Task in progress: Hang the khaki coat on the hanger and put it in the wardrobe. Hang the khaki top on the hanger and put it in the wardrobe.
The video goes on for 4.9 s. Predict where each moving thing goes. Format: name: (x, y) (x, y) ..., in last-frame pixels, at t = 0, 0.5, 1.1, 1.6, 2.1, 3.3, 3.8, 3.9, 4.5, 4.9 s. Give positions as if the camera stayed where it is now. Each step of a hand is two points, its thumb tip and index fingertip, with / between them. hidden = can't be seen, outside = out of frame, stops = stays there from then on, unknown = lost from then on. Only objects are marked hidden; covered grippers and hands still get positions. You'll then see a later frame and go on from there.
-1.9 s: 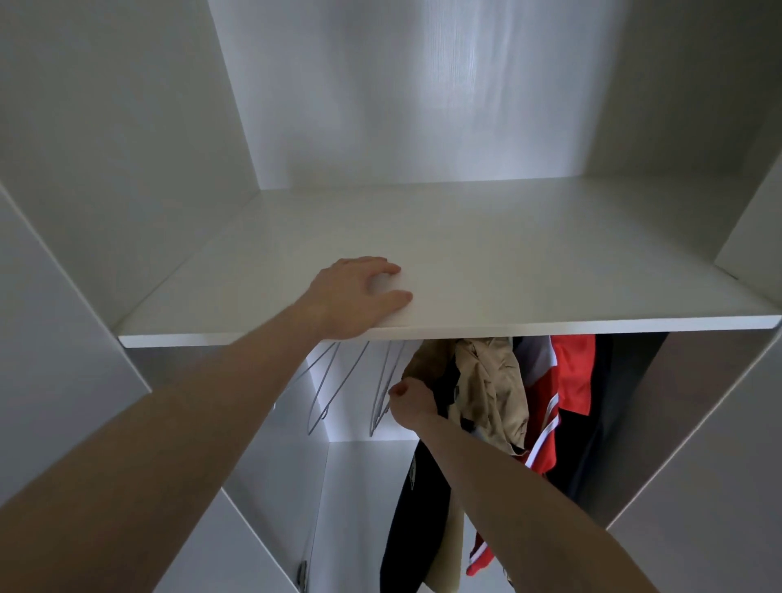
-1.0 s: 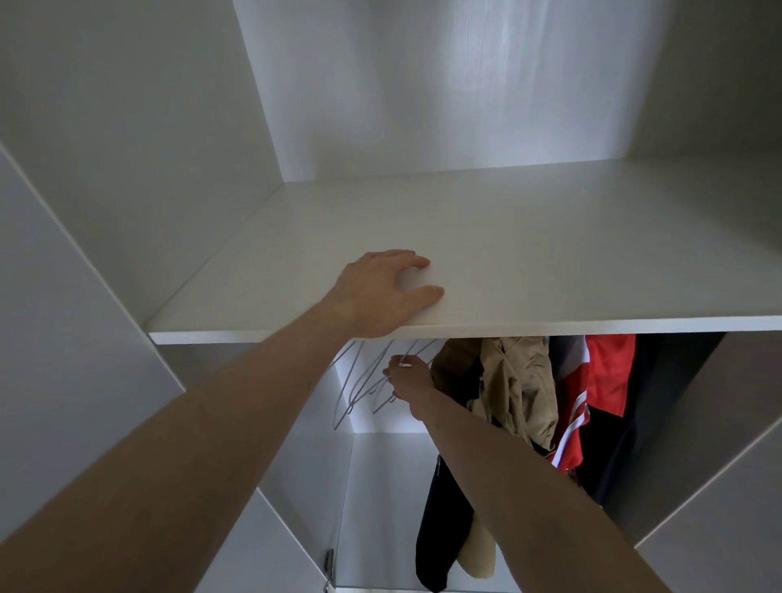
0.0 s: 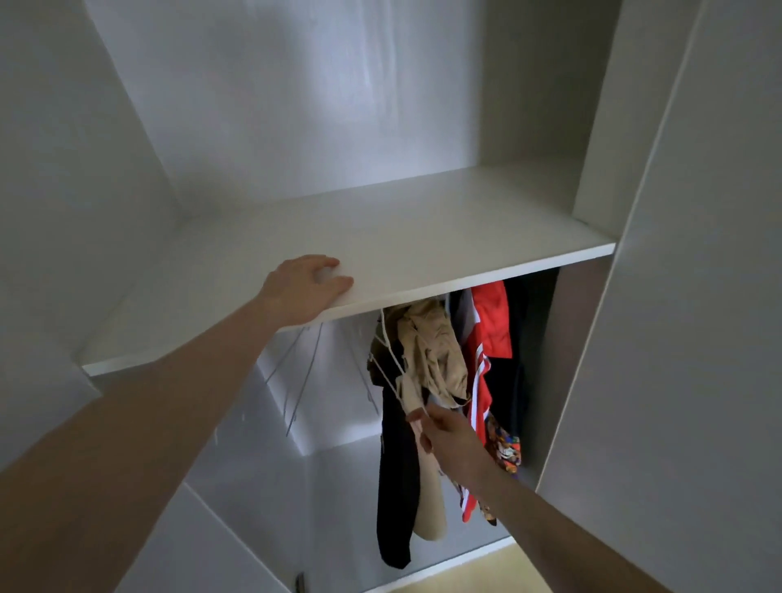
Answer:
white wire hanger: (393, 364) outside hidden hidden hidden hidden hidden hidden hidden hidden
left hand: (351, 277)/(338, 264) (420, 392)/(432, 378) outside unknown
right hand: (427, 418)/(411, 428) outside unknown

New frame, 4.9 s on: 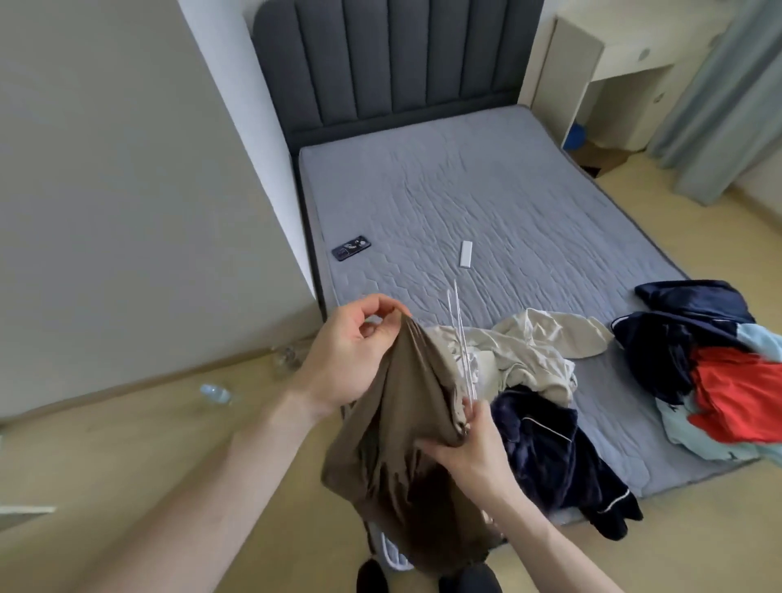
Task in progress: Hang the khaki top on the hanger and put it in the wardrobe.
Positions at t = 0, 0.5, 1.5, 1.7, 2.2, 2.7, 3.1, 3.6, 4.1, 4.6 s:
white wire hanger: (466, 367) (388, 347) (454, 399) (417, 461) (398, 300) (260, 264) (447, 274) (386, 340) (280, 412) (258, 443)
khaki top: (403, 452) (383, 456) (349, 429) (321, 438) (359, 395) (419, 409) (417, 427) (302, 434) (244, 449) (254, 437)
left hand: (403, 312)/(410, 320) (283, 478)/(273, 446) (151, 379)/(103, 423) (206, 354)/(190, 393) (262, 381)/(275, 366) (361, 467)/(361, 428) (303, 436)/(306, 434) (202, 380)/(196, 405) (132, 371)/(145, 374) (142, 354)/(154, 360)
right hand: (418, 442)/(453, 411) (379, 403)/(369, 390) (430, 413)/(442, 422) (332, 504)/(384, 444) (386, 379)/(387, 389) (357, 366)/(356, 361) (502, 363)/(501, 359) (398, 381)/(447, 396) (373, 423)/(356, 461) (334, 451)/(339, 490)

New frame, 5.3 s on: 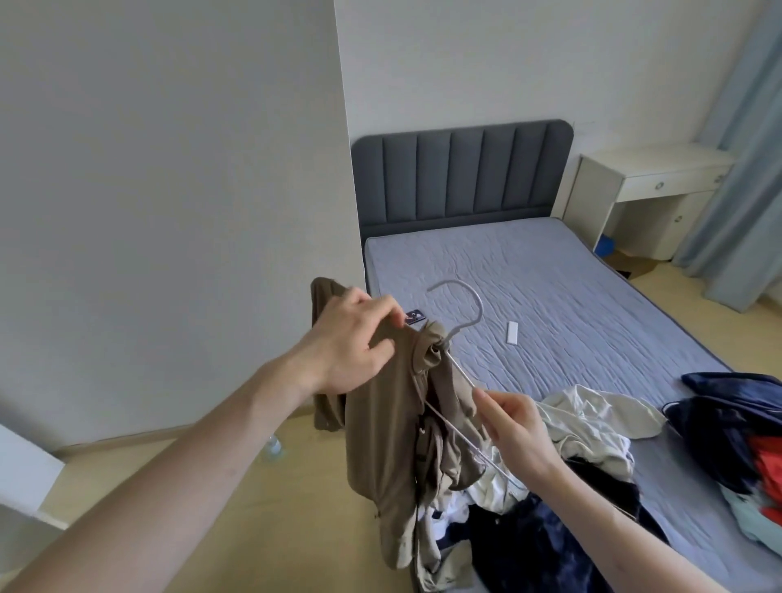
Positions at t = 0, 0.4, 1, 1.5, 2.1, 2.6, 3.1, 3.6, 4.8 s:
white wire hanger: (446, 373) (446, 355) (456, 316) (391, 323) (373, 325) (385, 322) (382, 325) (352, 323) outside
khaki top: (391, 422) (386, 408) (376, 418) (375, 425) (379, 403) (387, 402) (386, 402) (396, 414) outside
left hand: (397, 341)/(402, 330) (388, 315)/(387, 322) (383, 271)/(383, 282) (319, 298)/(322, 304) (323, 325)/(321, 339) (323, 314)/(327, 331) (316, 321)/(318, 337) (285, 349)/(297, 362) outside
right hand: (473, 388)/(503, 430) (495, 385)/(494, 381) (461, 387)/(435, 424) (514, 377)/(508, 356) (436, 369)/(405, 360) (464, 363)/(453, 353) (456, 304)/(457, 324) (393, 294)/(375, 294) outside

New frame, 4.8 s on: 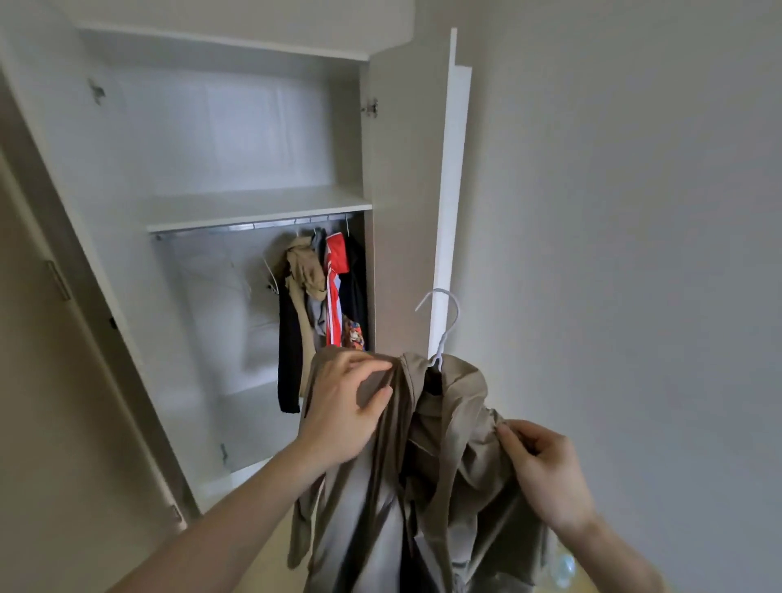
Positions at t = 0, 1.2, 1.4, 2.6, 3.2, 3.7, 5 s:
white wire hanger: (434, 377) (333, 267) (327, 262) (296, 251) (266, 253) (262, 248) hidden
khaki top: (422, 477) (343, 344) (334, 340) (317, 327) (282, 338) (264, 335) (282, 325)
white wire hanger: (269, 275) (269, 275) (269, 275) (269, 275) (236, 287) (240, 292) (250, 287)
left hand: (388, 387)/(390, 364) (285, 289)/(284, 284) (280, 279)/(278, 275) (261, 277)/(262, 278) (230, 279)/(233, 279) (230, 280)/(234, 279) (252, 272)/(248, 264)
right hand: (498, 426)/(488, 446) (361, 285)/(356, 288) (352, 282)/(347, 284) (314, 271)/(306, 269) (269, 272)/(267, 274) (265, 264)/(262, 267) (277, 270)/(280, 270)

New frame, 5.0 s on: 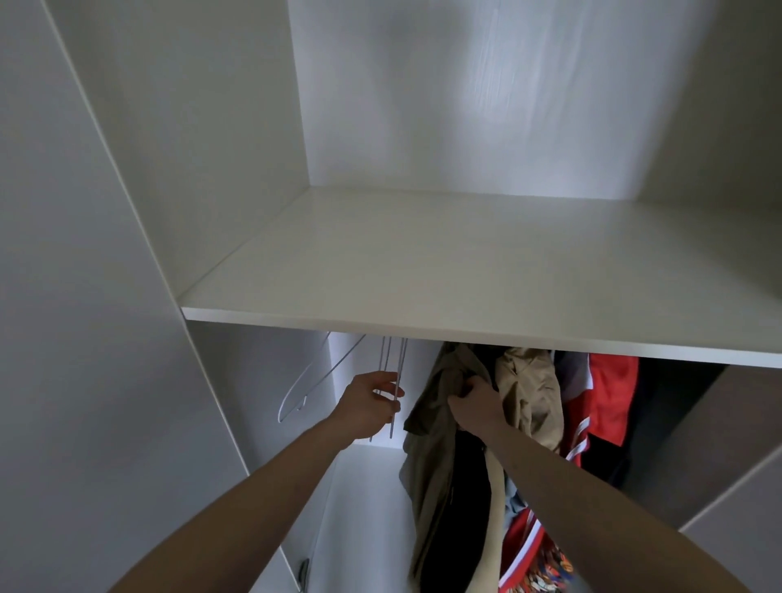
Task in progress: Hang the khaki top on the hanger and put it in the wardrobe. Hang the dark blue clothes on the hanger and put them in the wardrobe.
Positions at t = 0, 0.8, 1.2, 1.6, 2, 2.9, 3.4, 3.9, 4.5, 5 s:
white wire hanger: (398, 379) (403, 415) (407, 533) outside hidden hidden hidden hidden hidden hidden
left hand: (397, 409)/(398, 378) (358, 510)/(371, 485) outside outside unknown
right hand: (453, 397)/(458, 394) (447, 525)/(452, 502) outside outside unknown

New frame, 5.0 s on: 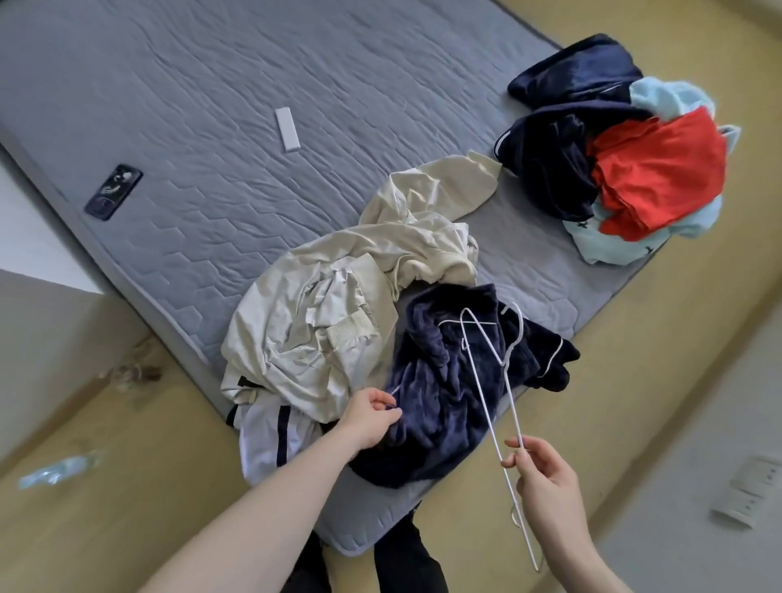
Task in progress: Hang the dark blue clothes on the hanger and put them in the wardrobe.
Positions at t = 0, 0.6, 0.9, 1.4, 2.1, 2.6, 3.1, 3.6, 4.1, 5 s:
white wire hanger: (499, 397) (539, 472) outside outside hidden hidden hidden hidden hidden hidden
dark blue velvet garment with white piping: (446, 385) (409, 516) (298, 585) outside outside outside outside outside outside outside
left hand: (397, 413)/(391, 406) outside outside unknown
right hand: (519, 448)/(505, 444) (508, 518)/(533, 530) outside unknown

